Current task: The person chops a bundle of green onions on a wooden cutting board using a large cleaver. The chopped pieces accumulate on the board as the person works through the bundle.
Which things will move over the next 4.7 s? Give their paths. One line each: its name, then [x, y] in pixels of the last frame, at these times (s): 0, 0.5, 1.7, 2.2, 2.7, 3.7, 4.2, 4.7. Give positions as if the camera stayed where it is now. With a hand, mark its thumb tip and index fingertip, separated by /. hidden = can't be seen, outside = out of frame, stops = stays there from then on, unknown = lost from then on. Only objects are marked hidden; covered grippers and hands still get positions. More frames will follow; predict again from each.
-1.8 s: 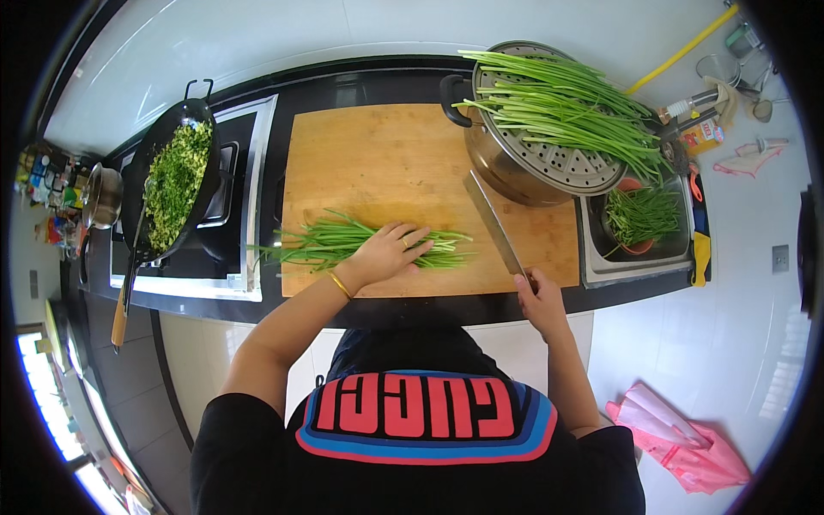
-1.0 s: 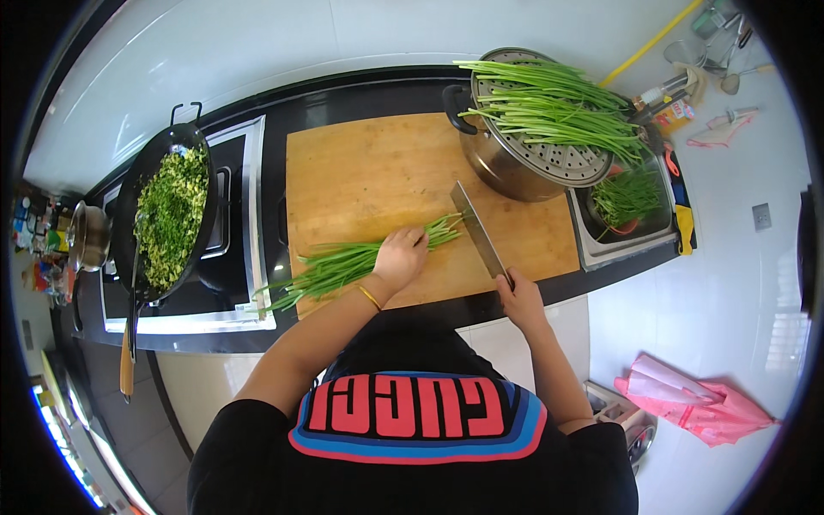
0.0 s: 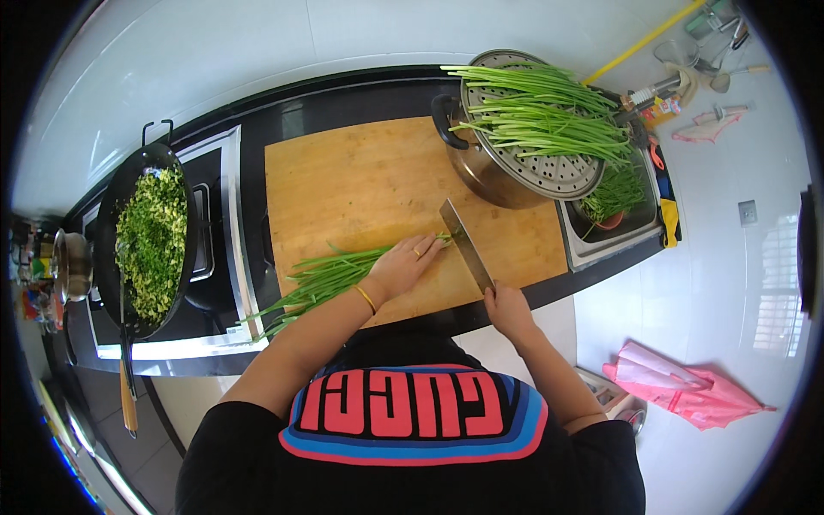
large steel cleaver: [469, 250] [467, 238] [460, 241] [463, 237] [457, 234] [459, 224] [457, 236] [457, 234]
right hand: [488, 288]/[492, 293] [486, 280]/[491, 285] [481, 278]/[487, 284] [484, 276]/[490, 283] [475, 276]/[480, 284] [479, 264]/[484, 268] [477, 275]/[484, 277] [479, 272]/[485, 273]

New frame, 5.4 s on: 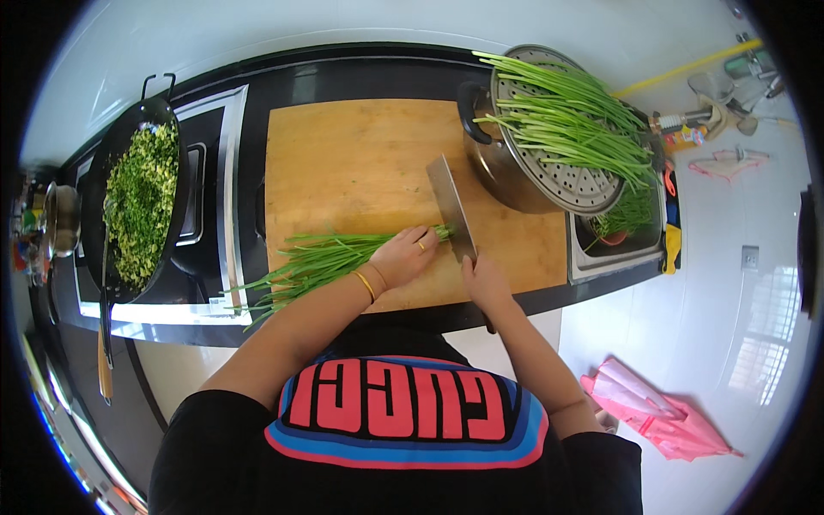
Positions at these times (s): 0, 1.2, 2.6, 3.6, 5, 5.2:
large steel cleaver: [455, 215] [453, 230] [448, 218] [442, 205] [460, 232] [456, 240]
right hand: [466, 260]/[471, 260] [469, 276]/[474, 277] [459, 262]/[464, 264] [454, 254]/[459, 259] [475, 279]/[481, 281] [474, 284]/[480, 285]

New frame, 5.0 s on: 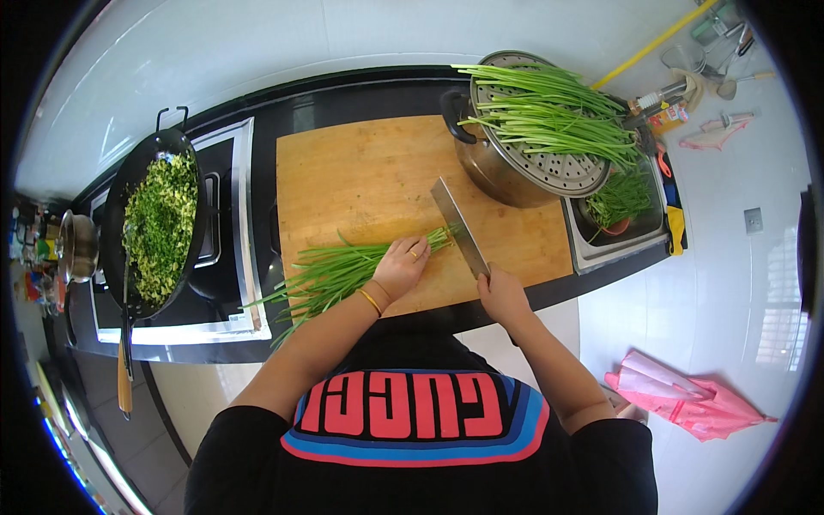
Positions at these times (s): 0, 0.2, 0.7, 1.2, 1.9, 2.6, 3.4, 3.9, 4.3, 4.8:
large steel cleaver: [462, 233] [459, 242] [458, 219] [446, 213] [450, 235] [442, 225] [449, 218] [442, 213] [439, 227] [446, 233]
right hand: [481, 276]/[487, 278] [481, 281]/[487, 282] [473, 261]/[478, 262] [463, 256]/[468, 259] [473, 274]/[478, 275] [464, 267]/[470, 268] [467, 260]/[473, 263] [458, 261]/[465, 264] [462, 268]/[469, 272] [468, 272]/[475, 274]

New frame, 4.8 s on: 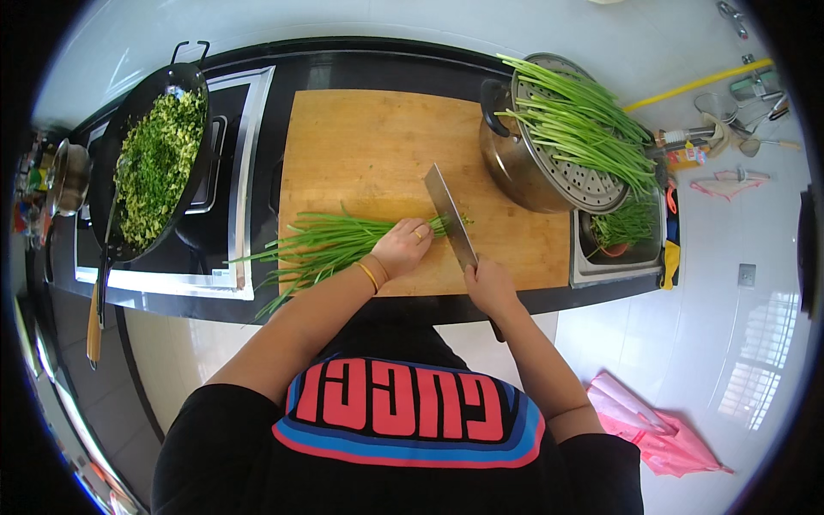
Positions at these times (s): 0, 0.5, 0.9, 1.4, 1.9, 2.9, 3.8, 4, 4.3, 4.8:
large steel cleaver: [453, 221] [453, 224] [456, 209] [441, 200] [471, 210] [500, 237] [466, 241] [464, 243] [453, 245] [455, 243]
left hand: [425, 244]/[431, 232] [424, 250]/[431, 236] [422, 247]/[430, 234] [426, 244]/[429, 235] [411, 194]/[412, 190] [413, 254]/[414, 233] [416, 246]/[428, 233] [419, 247]/[428, 233] stops
right hand: [469, 265]/[474, 268] [471, 267]/[476, 271] [469, 255]/[474, 260] [451, 246]/[457, 254] [474, 260]/[472, 261] [498, 287]/[495, 292] [473, 289]/[478, 297] [472, 290]/[475, 300] [461, 290]/[464, 297] [473, 287]/[478, 291]

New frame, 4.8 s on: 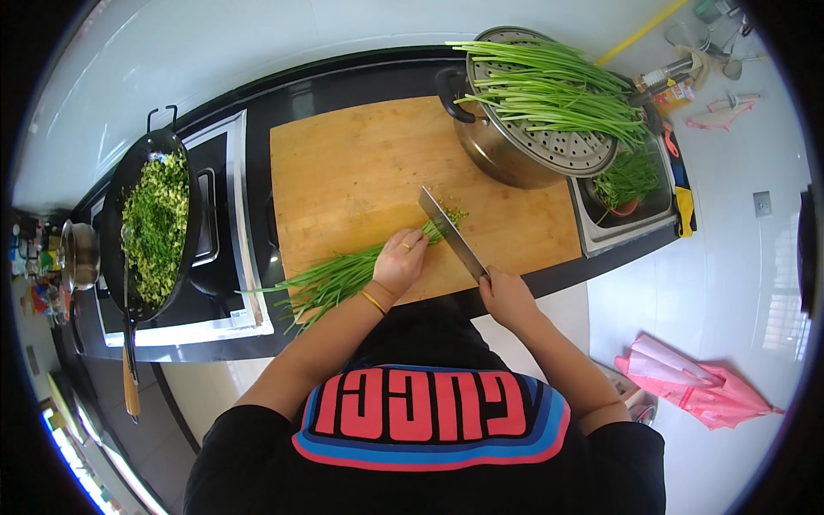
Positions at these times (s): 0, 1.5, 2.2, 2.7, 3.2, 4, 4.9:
large steel cleaver: [455, 238] [451, 234] [446, 219] [449, 233] [427, 214] [435, 205] [446, 232]
right hand: [481, 278]/[488, 281] [479, 272]/[486, 276] [471, 259]/[479, 265] [476, 274]/[483, 276] [449, 256]/[459, 263] [452, 248]/[460, 253] [472, 272]/[477, 274]

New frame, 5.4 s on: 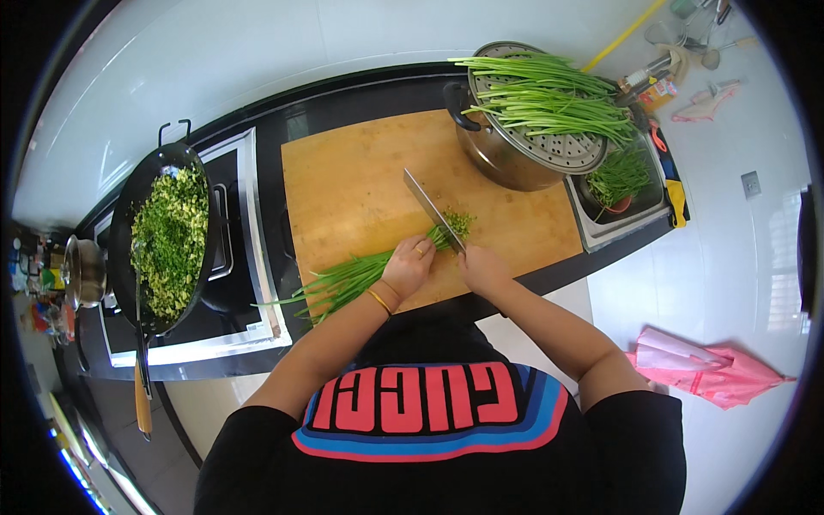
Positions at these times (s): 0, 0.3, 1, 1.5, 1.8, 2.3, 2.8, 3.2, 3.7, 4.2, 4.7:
large steel cleaver: [436, 214] [454, 217] [457, 240] [451, 207] [458, 237] [438, 234] [449, 227] [451, 239] [452, 233] [439, 222] [449, 238]
right hand: [461, 253]/[468, 257] [478, 256]/[485, 259] [488, 278]/[493, 280] [469, 249]/[474, 255] [488, 275]/[493, 279] [467, 277]/[472, 278] [478, 265]/[485, 271] [468, 279]/[474, 283] [475, 272]/[482, 276] [462, 264]/[469, 267] [477, 277]/[483, 279]

